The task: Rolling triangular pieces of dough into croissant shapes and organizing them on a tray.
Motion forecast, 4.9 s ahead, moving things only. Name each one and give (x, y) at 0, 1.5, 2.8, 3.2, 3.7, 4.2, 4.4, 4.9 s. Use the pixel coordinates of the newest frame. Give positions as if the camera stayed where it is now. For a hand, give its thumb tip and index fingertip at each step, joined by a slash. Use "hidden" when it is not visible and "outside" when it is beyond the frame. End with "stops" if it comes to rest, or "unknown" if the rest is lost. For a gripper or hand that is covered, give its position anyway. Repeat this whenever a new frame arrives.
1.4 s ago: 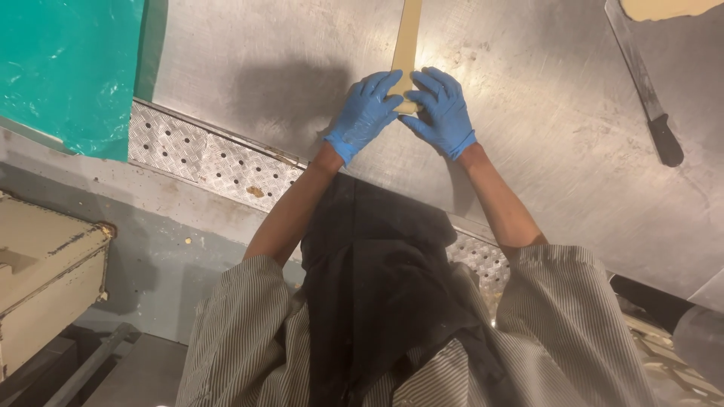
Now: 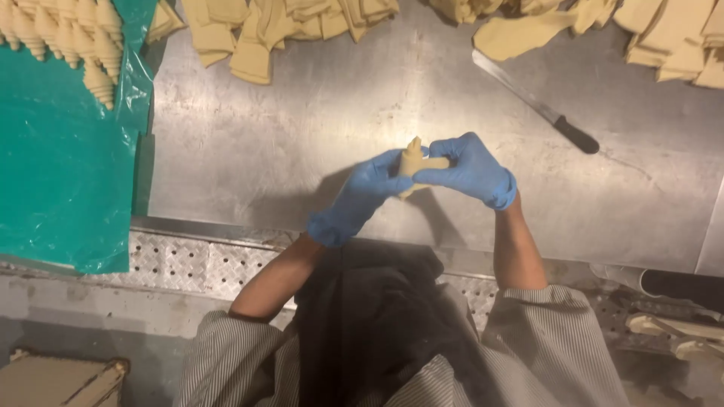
dough triangle rolled into a croissant: (412, 166) (431, 172) (427, 173) (426, 172) (427, 175) (432, 172) (428, 172) (410, 160)
left hand: (406, 177)/(418, 157) (428, 184)/(437, 165) (427, 186)/(435, 169) (427, 182)/(439, 169) (428, 179)/(438, 169) (430, 174)/(440, 163) (433, 175)/(443, 162) (408, 160)/(415, 144)
right hand: (419, 177)/(430, 174) (440, 175)/(452, 174) (438, 177)/(450, 176) (438, 175)/(450, 175) (447, 171)/(457, 173) (444, 173)/(450, 174) (441, 173)/(446, 174) (426, 159)/(429, 163)

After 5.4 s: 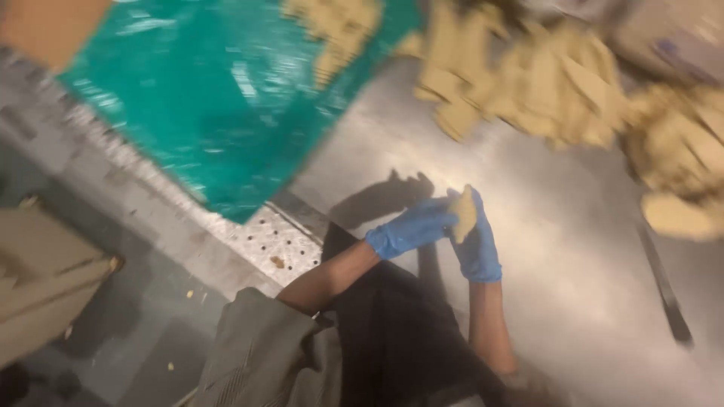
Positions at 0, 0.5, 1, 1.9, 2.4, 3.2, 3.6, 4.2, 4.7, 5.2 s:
dough triangle rolled into a croissant: (463, 214) (277, 30) (283, 29) (296, 52) stops
dough triangle rolled into a croissant: hidden hidden hidden hidden (586, 144) (603, 139) (595, 170) (515, 262) (488, 253) (456, 218)
left hand: (454, 211)/(467, 204) (290, 43)/(282, 29) (290, 38)/(281, 16) (309, 53)/(291, 16) (339, 104)/(326, 75) (494, 208)/(509, 196) (564, 211)/(577, 164) (516, 277)/(521, 251) (479, 256)/(486, 249) (431, 199)/(442, 203)
right hand: (483, 204)/(465, 188) (396, 143)/(393, 137) (383, 137)/(379, 135) (586, 130)/(608, 129) (616, 132)/(623, 132) (602, 132)/(638, 113) (609, 170)/(609, 164) (520, 273)/(514, 266) (493, 266)/(494, 259) (490, 236)/(485, 227)

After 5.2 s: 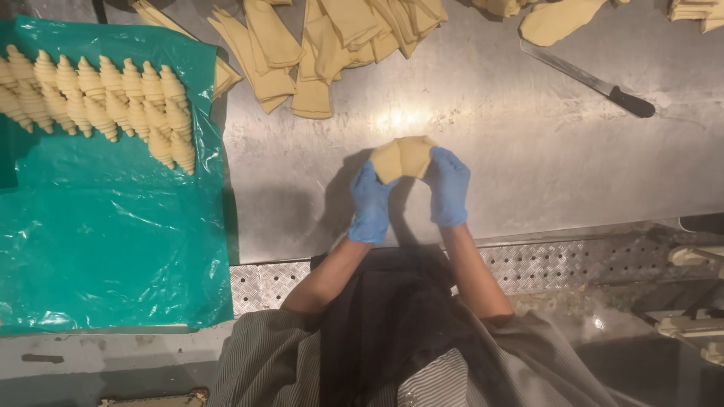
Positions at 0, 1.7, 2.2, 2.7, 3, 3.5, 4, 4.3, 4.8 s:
dough triangle rolled into a croissant: (403, 158) (439, 164) (456, 194) (433, 208) (433, 202) (436, 187) (436, 169) (437, 161) (432, 168)
left hand: (370, 162)/(383, 156) (421, 186)/(433, 182) (450, 219)/(446, 213) (437, 252)/(424, 244) (470, 257)/(449, 226) (470, 253)/(447, 221) (470, 251)/(450, 222) (475, 249)/(450, 219) (466, 249)/(449, 217)
right hand: (436, 151)/(427, 146) (474, 152)/(431, 162) (469, 167)/(451, 159) (434, 191)/(424, 186) (431, 189)/(424, 187) (437, 141)/(428, 142) (432, 87)/(423, 91) (430, 58)/(423, 62) (446, 53)/(439, 60)

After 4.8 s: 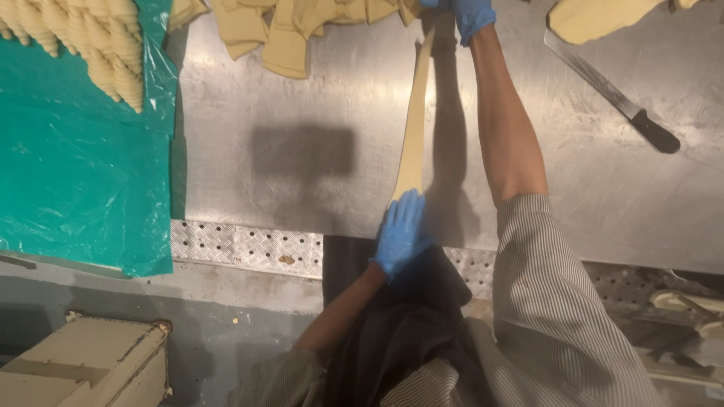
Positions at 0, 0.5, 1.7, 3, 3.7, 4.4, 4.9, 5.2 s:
dough triangle rolled into a croissant: (413, 136) (409, 156) (411, 155) (408, 168) (403, 165) (405, 160) (455, 174) (476, 197)
left hand: (429, 233)/(418, 195) (409, 236)/(388, 200) (404, 249)/(404, 201) (399, 202)/(403, 194) (396, 199)/(402, 184) (401, 179)/(416, 157) (449, 188)/(455, 161) (475, 214)/(480, 190)
right hand: outside (411, 225)/(426, 199) (394, 231)/(409, 198) (407, 209)/(409, 197) (403, 200)/(405, 187) (406, 189)/(415, 173) (458, 194)/(460, 167) (479, 220)/(487, 198)

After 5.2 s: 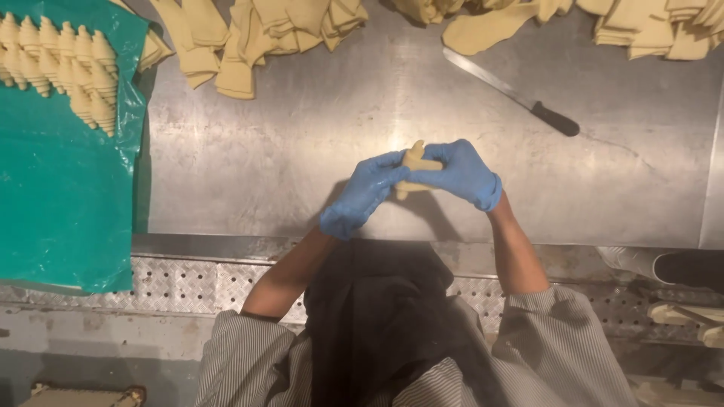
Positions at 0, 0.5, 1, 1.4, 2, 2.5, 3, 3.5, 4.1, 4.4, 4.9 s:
dough triangle rolled into a croissant: (414, 168) (430, 182) (435, 180) (423, 177) (423, 182) (430, 178) (416, 173) (421, 187) (421, 184) (424, 184) (422, 173)
left hand: (407, 170)/(413, 158) (421, 185)/(432, 174) (428, 194)/(441, 176) (419, 196)/(431, 175) (415, 197)/(429, 175) (411, 188)/(430, 170) (407, 183)/(414, 159) (412, 197)/(432, 175) (412, 194)/(430, 170) (418, 193)/(434, 170) (407, 184)/(422, 157)
right hand: (411, 175)/(419, 162) (435, 198)/(441, 186) (440, 196)/(455, 177) (432, 197)/(446, 183) (429, 198)/(440, 184) (437, 194)/(452, 189) (436, 204)/(452, 206) (431, 201)/(443, 196) (432, 195)/(442, 195) (437, 190)/(447, 188) (436, 179)/(436, 185)

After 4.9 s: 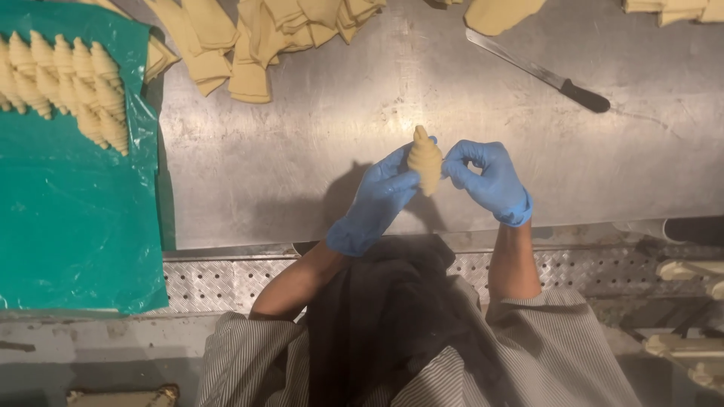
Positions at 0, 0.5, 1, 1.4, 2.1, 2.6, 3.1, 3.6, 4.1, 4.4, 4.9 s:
dough triangle rolled into a croissant: (425, 161) (338, 168) (136, 141) (147, 153) (97, 163) stops
flat dough triangle: outside outside outside outside outside (399, 97) (393, 161) (374, 200) (364, 197) (363, 196) (357, 176)
left hand: (414, 176)/(426, 146) (315, 183)/(319, 161) (118, 145)/(97, 134) (132, 139)/(102, 129) (259, 148)/(256, 134) (387, 137)/(397, 137) (389, 193)/(386, 184) (371, 246)/(374, 239) (393, 260)/(381, 235) (402, 262)/(383, 227) (402, 258)/(382, 223)
right hand: (443, 168)/(443, 174) (320, 168)/(320, 154) (242, 164)/(240, 159) (370, 115)/(372, 113) (352, 10)/(347, 4) (405, 152)/(404, 131) (400, 159)/(386, 162) (368, 197)/(365, 197) (363, 195)/(360, 194) (361, 187)/(356, 188) (355, 132)/(349, 135)

